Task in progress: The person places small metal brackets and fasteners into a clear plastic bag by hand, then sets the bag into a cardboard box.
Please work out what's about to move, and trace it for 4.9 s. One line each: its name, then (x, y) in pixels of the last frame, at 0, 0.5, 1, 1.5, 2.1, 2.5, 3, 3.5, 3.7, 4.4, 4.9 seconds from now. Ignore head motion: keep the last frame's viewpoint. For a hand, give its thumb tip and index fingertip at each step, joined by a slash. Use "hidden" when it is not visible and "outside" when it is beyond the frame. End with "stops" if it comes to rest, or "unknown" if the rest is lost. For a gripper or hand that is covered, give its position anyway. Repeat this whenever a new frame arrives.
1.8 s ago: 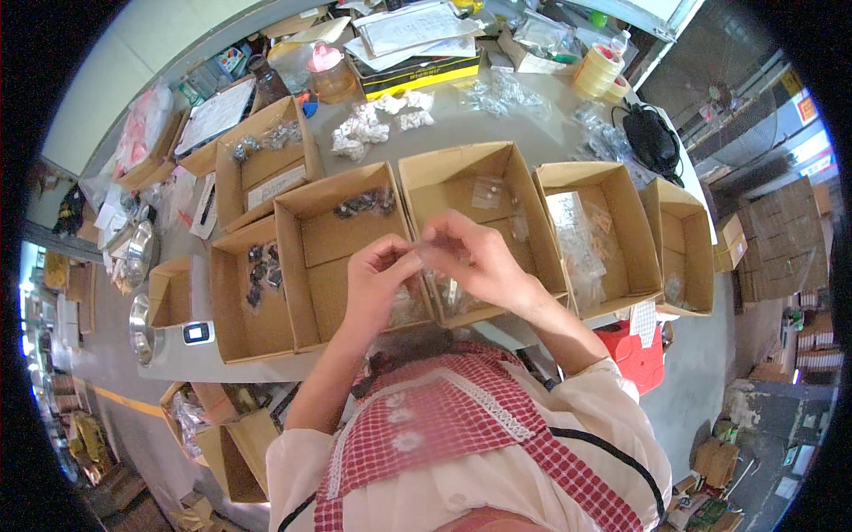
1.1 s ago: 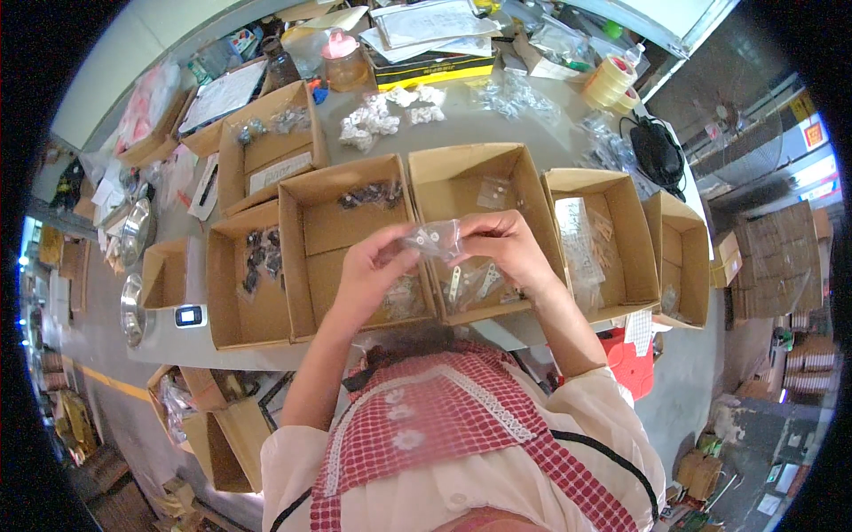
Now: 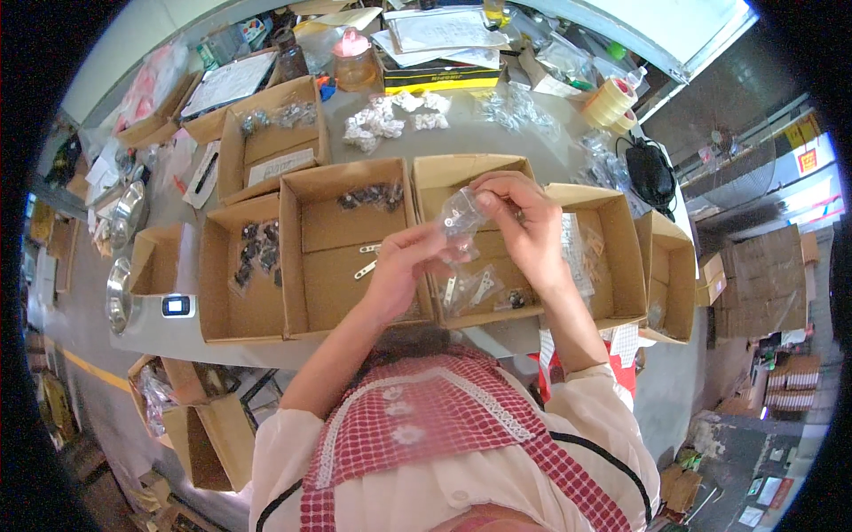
flat metal bracket: hidden hidden hidden (435, 223) (432, 237) (440, 235) (438, 243) (438, 265) (438, 267) (434, 281) (424, 276)
flat metal bracket: hidden hidden hidden hidden (419, 256) (428, 265) (432, 271) (433, 272) (435, 274) (434, 286) (423, 280)
left hand: (441, 237)/(455, 227) (432, 219)/(439, 212) (363, 255)/(363, 247) (364, 260)/(361, 259) (406, 261)/(403, 266) (412, 269)/(405, 272) (413, 280)/(408, 282) (417, 278)/(413, 278) (423, 279)/(422, 281) (426, 274)/(426, 275) (415, 274)/(408, 275)
right hand: (487, 197)/(484, 187) (468, 203)/(468, 197) (457, 182)/(458, 187) (456, 199)/(453, 210) (453, 214)/(442, 215) (474, 239)/(468, 238) (473, 255)/(461, 248) (463, 248)/(452, 246) (458, 245)/(449, 242) (451, 258)/(438, 245) (456, 258)/(447, 224)

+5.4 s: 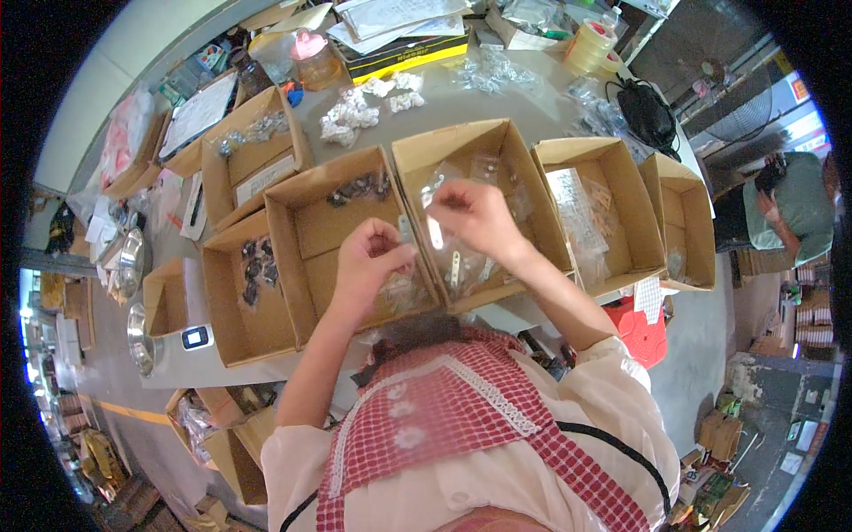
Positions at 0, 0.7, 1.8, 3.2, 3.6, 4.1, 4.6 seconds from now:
clear plastic bag of hardware: (438, 184) (438, 184) (468, 188) (466, 196) (458, 211) (459, 227) (459, 227)
clear plastic bag of hardware: (486, 169) (486, 169) (486, 169) (486, 169) (486, 169) (486, 169) (482, 192)
flat metal bracket: (405, 230) hidden hidden hidden hidden (431, 164) (431, 164)
flat metal bracket: (435, 233) (486, 182) hidden hidden hidden hidden hidden
left hand: (410, 251)/(398, 240) (440, 169)/(449, 160) (451, 187)/(460, 177) (462, 173)/(459, 168) (453, 182)/(451, 180) (430, 152)/(429, 143) (434, 202)/(427, 183)
right hand: (434, 210)/(434, 210) (488, 195)/(491, 175) (498, 174)/(499, 169) (488, 185)/(488, 169) (472, 193)/(477, 183) (506, 191)/(510, 187) (486, 201)/(484, 192)

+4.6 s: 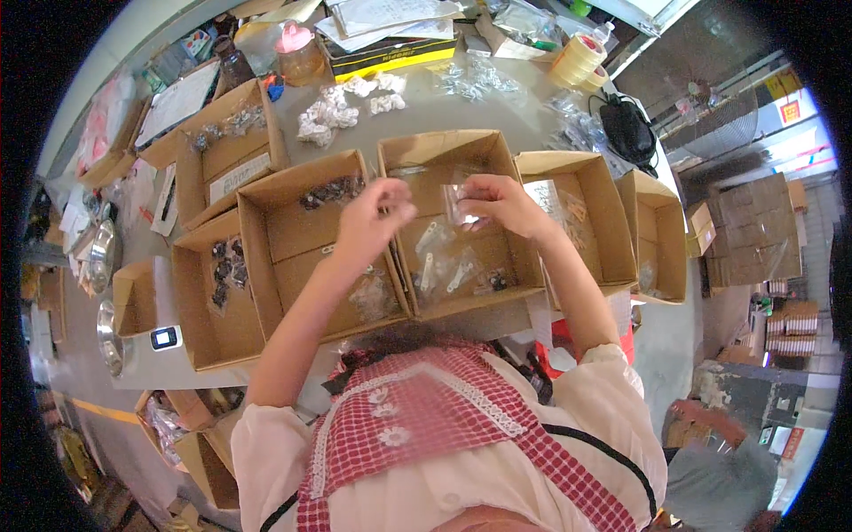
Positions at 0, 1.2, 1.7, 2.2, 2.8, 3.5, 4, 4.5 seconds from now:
clear plastic bag of hardware: (459, 202) (404, 289) (373, 302) (355, 312) (342, 311) hidden hidden (303, 296)
left hand: (410, 210)/(405, 190) (410, 281)/(400, 286) (368, 314)/(363, 319) (334, 299)/(340, 289) (325, 292)/(315, 266) (372, 306)/(362, 285) (346, 292)/(333, 279) (304, 284)/(290, 289)
right hand: (463, 212)/(461, 202) (408, 302)/(407, 301) (392, 301)/(396, 293) (382, 317)/(373, 322) (367, 312)/(336, 295) (386, 320)/(375, 313) (361, 316)/(353, 307) (369, 255)/(366, 248)

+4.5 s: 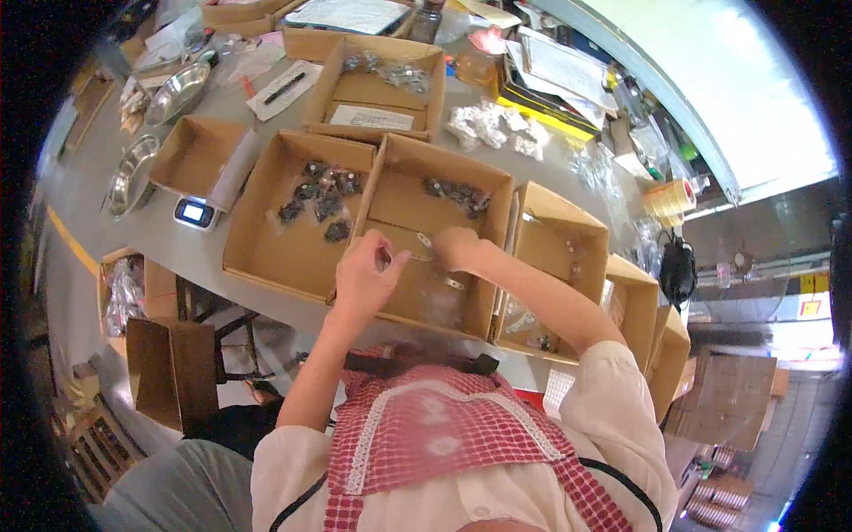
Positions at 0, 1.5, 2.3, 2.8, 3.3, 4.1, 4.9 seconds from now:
clear plastic bag of hardware: (395, 266) (473, 245) (496, 247) (509, 270) (537, 249) (525, 263) (525, 263)
clear plastic bag of hardware: (576, 251) (576, 251) (576, 251) (576, 251) (566, 247) (548, 239) (469, 233)
left hand: (406, 257)/(387, 253) (473, 231)/(471, 221) (495, 224)/(494, 226) (515, 260)/(521, 250) (548, 243)/(540, 238) (519, 243)/(525, 234) (469, 238)/(468, 207)
right hand: (447, 263)/(446, 255) (501, 232)/(494, 220) (526, 248)/(529, 246) (526, 274)/(526, 267) (561, 244)/(565, 238) (565, 238)/(558, 230) (478, 225)/(492, 225)

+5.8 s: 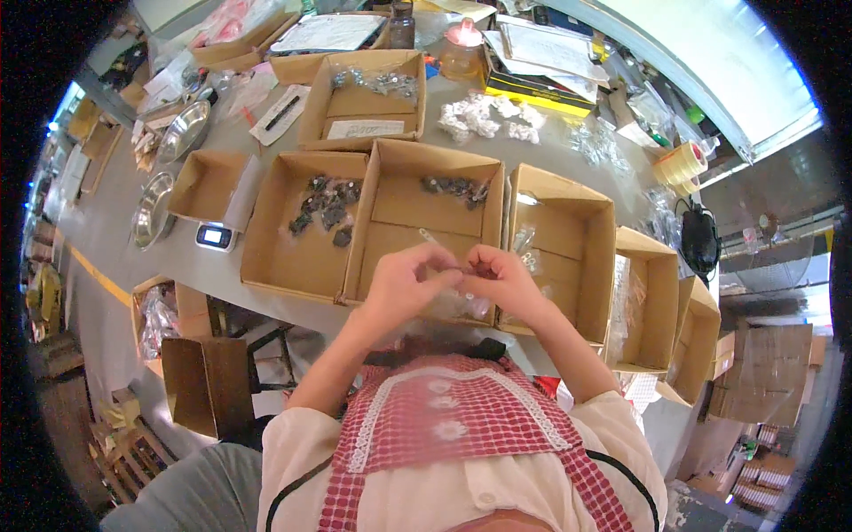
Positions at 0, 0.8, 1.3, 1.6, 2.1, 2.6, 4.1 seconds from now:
clear plastic bag of hardware: (462, 295) (466, 307) (461, 316) (415, 302) (394, 282) (401, 288) (440, 294)
left hand: (453, 274)/(444, 258) (456, 301)/(461, 290) (456, 292)/(456, 285) (399, 278)/(397, 284) (391, 276)/(389, 268) (401, 266)/(393, 267) (439, 284)/(438, 279)
right hand: (460, 286)/(465, 276) (476, 297)/(475, 275) (475, 309)/(474, 298) (456, 271)/(455, 258) (439, 242)/(440, 237) (438, 251)/(437, 243) (456, 281)/(446, 268)

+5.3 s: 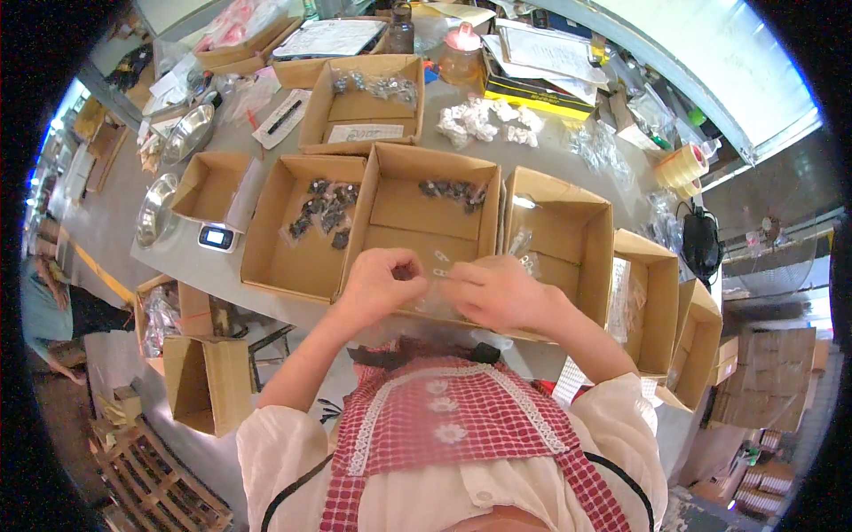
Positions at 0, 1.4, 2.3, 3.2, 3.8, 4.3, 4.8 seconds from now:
clear plastic bag of hardware: (437, 287) (446, 275) (443, 286) (470, 277) (456, 248) (536, 231) (531, 251)
flat metal brackets: hidden hidden hidden hidden (454, 258) (532, 236) (526, 248)
left hand: (426, 280)/(416, 282) (438, 258)/(443, 248) (451, 255)/(458, 250) (479, 263)/(472, 242) (443, 226)/(442, 221) (437, 258)/(438, 252) (437, 252)/(434, 241)
right hand: (461, 295)/(447, 286) (475, 275)/(453, 259) (476, 279)/(468, 273) (497, 250)/(499, 241) (480, 238)/(480, 227) (556, 228)/(557, 228) (532, 232)/(533, 219)

